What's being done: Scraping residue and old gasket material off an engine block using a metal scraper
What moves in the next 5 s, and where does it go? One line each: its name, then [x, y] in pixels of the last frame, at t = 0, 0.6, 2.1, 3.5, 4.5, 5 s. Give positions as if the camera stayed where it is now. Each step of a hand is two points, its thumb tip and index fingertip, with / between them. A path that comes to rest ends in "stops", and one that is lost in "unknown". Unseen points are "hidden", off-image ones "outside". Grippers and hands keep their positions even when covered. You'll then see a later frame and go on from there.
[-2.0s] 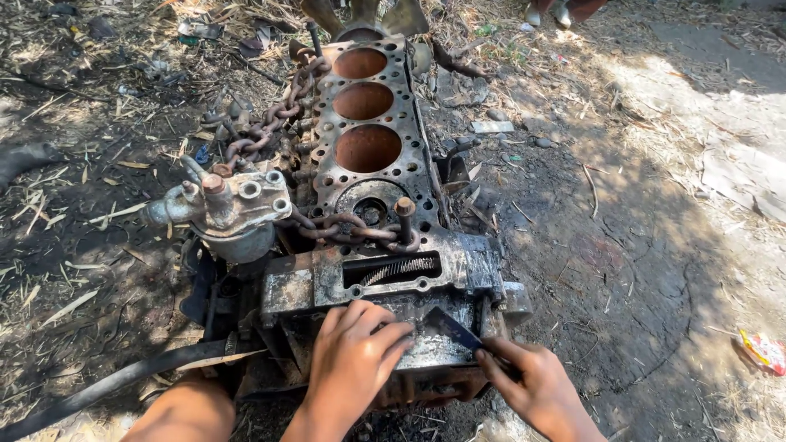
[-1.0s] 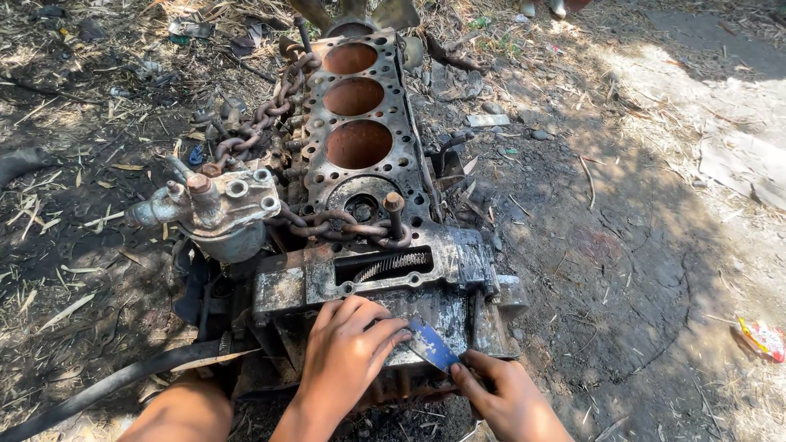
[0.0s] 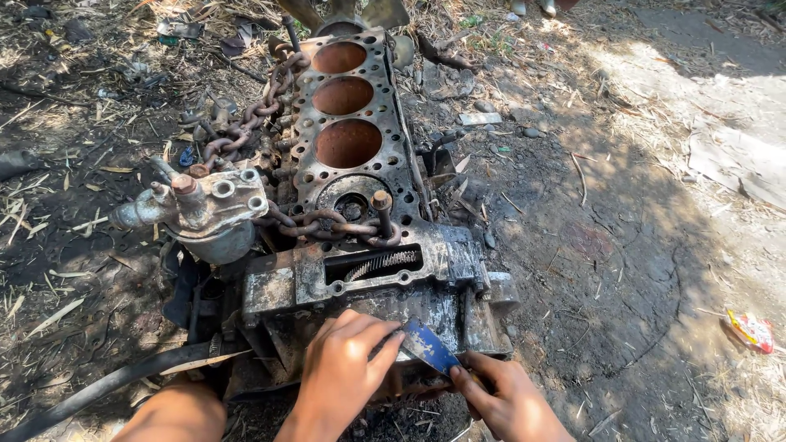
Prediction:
blue-bladed metal scraper with wooden handle: [450, 365] [447, 365] [445, 373] [441, 381] stops
left hand: [397, 338]/[395, 326] [396, 340]/[395, 327] [410, 358]/[403, 334] [388, 354]/[398, 343] [397, 349]/[401, 325] [396, 350]/[400, 333]
right hand: [457, 371]/[458, 391] [451, 374]/[444, 388] [449, 382]/[436, 387] [445, 389]/[434, 390] [441, 394]/[436, 385] [443, 398]/[446, 390]

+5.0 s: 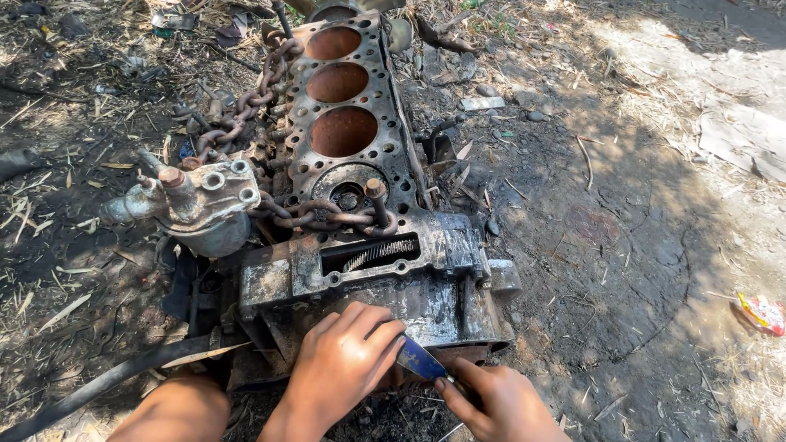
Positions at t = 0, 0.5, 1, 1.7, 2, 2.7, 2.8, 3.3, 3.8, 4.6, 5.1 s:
blue-bladed metal scraper with wooden handle: [438, 373] [446, 368] [472, 351] [473, 352] [461, 360] [485, 347] [481, 348] [446, 343] [421, 352] [450, 356] [485, 378]
left hand: [396, 342]/[400, 325] [361, 307]/[365, 303] [369, 311]/[374, 299] [413, 340]/[410, 323] [410, 339]/[408, 322] [371, 323]/[366, 288] [368, 323]/[367, 294] [349, 334]/[352, 312] [358, 337]/[361, 324] [355, 327]/[361, 297] [368, 330]/[382, 315]
right hand: [445, 388]/[448, 380] [451, 383]/[446, 369] [478, 361]/[474, 367] [476, 361]/[468, 376] [464, 365]/[457, 381] [492, 357]/[490, 365] [490, 359]/[488, 372] [452, 357]/[459, 361] [426, 365]/[435, 355] [454, 367]/[448, 368] [491, 392]/[500, 417]

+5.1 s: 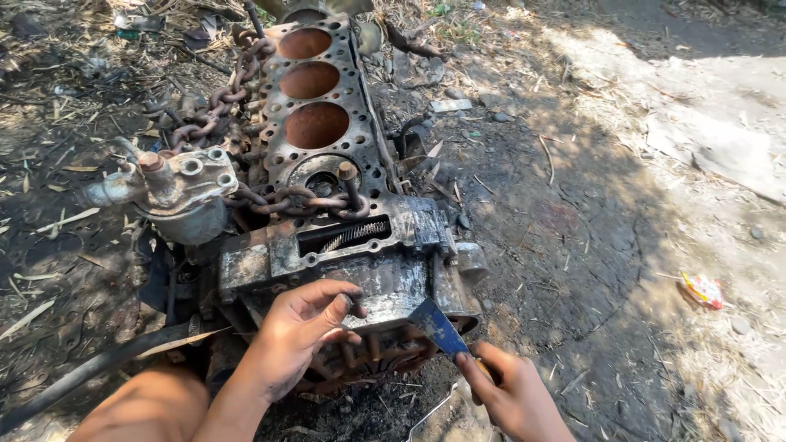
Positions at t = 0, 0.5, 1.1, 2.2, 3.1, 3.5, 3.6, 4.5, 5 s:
blue-bladed metal scraper with wooden handle: [458, 350] [501, 394] [512, 398] [366, 322] [311, 306] [319, 328] [324, 334] [273, 324] [265, 333]
left hand: [346, 305]/[359, 293] [365, 313]/[380, 284] [381, 327]/[389, 296] unknown
right hand: [464, 361]/[472, 384] [504, 404]/[502, 413] [517, 405]/[516, 410] [389, 349]/[369, 320] [327, 318]/[311, 295] [344, 346]/[318, 325] [348, 351]/[324, 330] [303, 342]/[275, 311] [275, 349]/[281, 326]

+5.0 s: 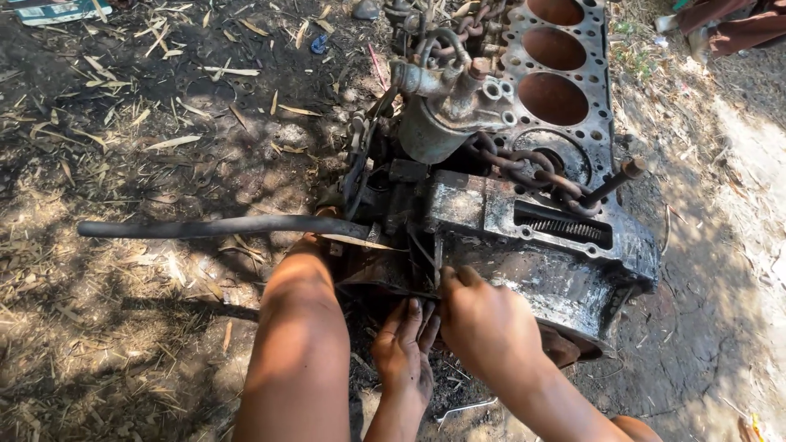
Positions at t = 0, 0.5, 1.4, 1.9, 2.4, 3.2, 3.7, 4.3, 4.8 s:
blue-bladed metal scraper with wooden handle: [440, 270] [450, 289] [476, 330] [439, 294] [435, 308] [482, 367] [504, 404] [675, 364] [611, 355]
left hand: [413, 309]/[416, 302] [417, 308]/[420, 304] [411, 304]/[415, 300] [406, 301]/[407, 296] [400, 304]/[400, 296] [407, 304]/[410, 294] [432, 347]/[442, 333] [455, 406]/[454, 407] [526, 388]/[524, 380]
right hand: [448, 290]/[454, 271] [463, 307]/[463, 293] [490, 357]/[479, 328] [453, 314]/[450, 284] [453, 334]/[449, 302] [488, 391]/[486, 369] [504, 424]/[506, 405] [671, 384]/[666, 363] [623, 373]/[614, 355]

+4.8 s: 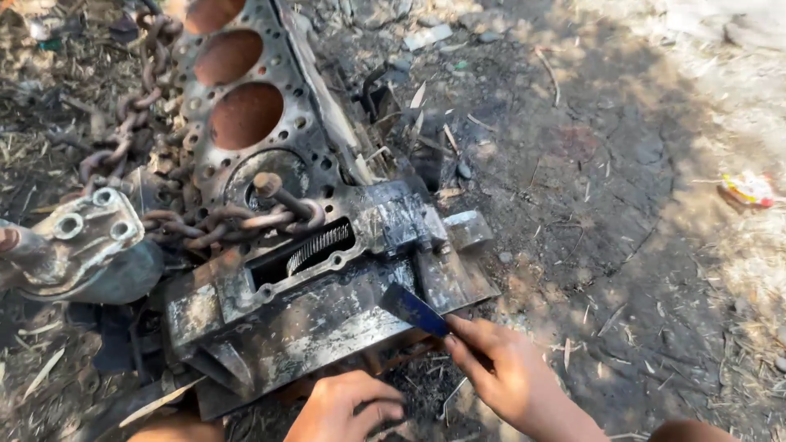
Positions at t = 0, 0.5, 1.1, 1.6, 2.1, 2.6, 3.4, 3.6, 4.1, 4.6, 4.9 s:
blue-bladed metal scraper with wooden handle: [445, 330] [442, 331] [426, 338] [435, 335] [432, 337] [430, 337] [431, 337] [428, 336] [436, 334] [441, 331] [447, 326]
left hand: [395, 420]/[395, 408] [354, 381]/[358, 362] [348, 336]/[344, 311] [351, 334]/[347, 316] [355, 329]/[345, 315] [356, 331]/[343, 313] [353, 333]/[344, 319] [353, 335]/[350, 319] [332, 370]/[355, 327] [338, 373]/[357, 326] [341, 375]/[363, 326]
right hand: [459, 345]/[453, 324] [456, 342]/[447, 323] [441, 351]/[432, 326] [442, 356]/[435, 328] [439, 358]/[432, 331] [438, 360]/[428, 333] [438, 359]/[431, 328] [439, 366]/[426, 324] [444, 361]/[437, 325] [449, 359]/[444, 324] [459, 357]/[457, 314]

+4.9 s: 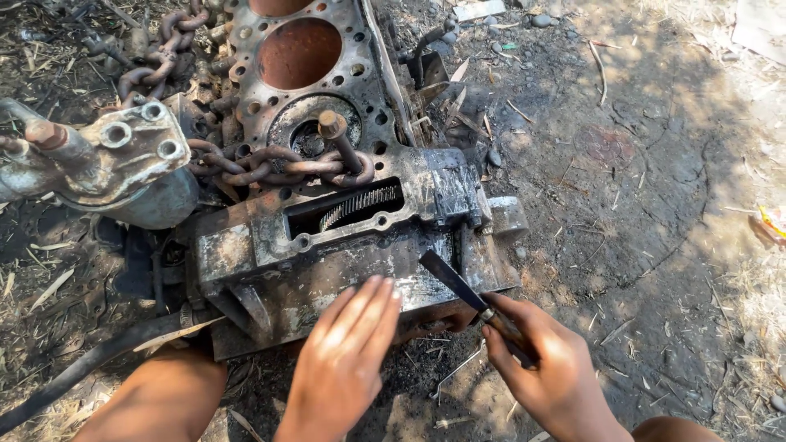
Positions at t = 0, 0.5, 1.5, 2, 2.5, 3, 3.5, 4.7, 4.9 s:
blue-bladed metal scraper with wooden handle: [483, 309] [525, 309] [530, 297] stops
left hand: [366, 338]/[398, 293] [383, 349]/[393, 294] [403, 349]/[394, 294] [407, 338]/[398, 283] [373, 340]/[362, 289] [362, 311]/[364, 279] [364, 308]/[364, 290] [358, 322]/[383, 288] [379, 324]/[395, 288]
right hand: [490, 342]/[494, 298] [550, 317]/[567, 301] [597, 251]/[584, 277] [595, 252]/[587, 273] [593, 254]/[589, 277] [590, 253]/[590, 269] [586, 253]/[581, 275] [590, 257]/[583, 281] [591, 258]/[584, 277]

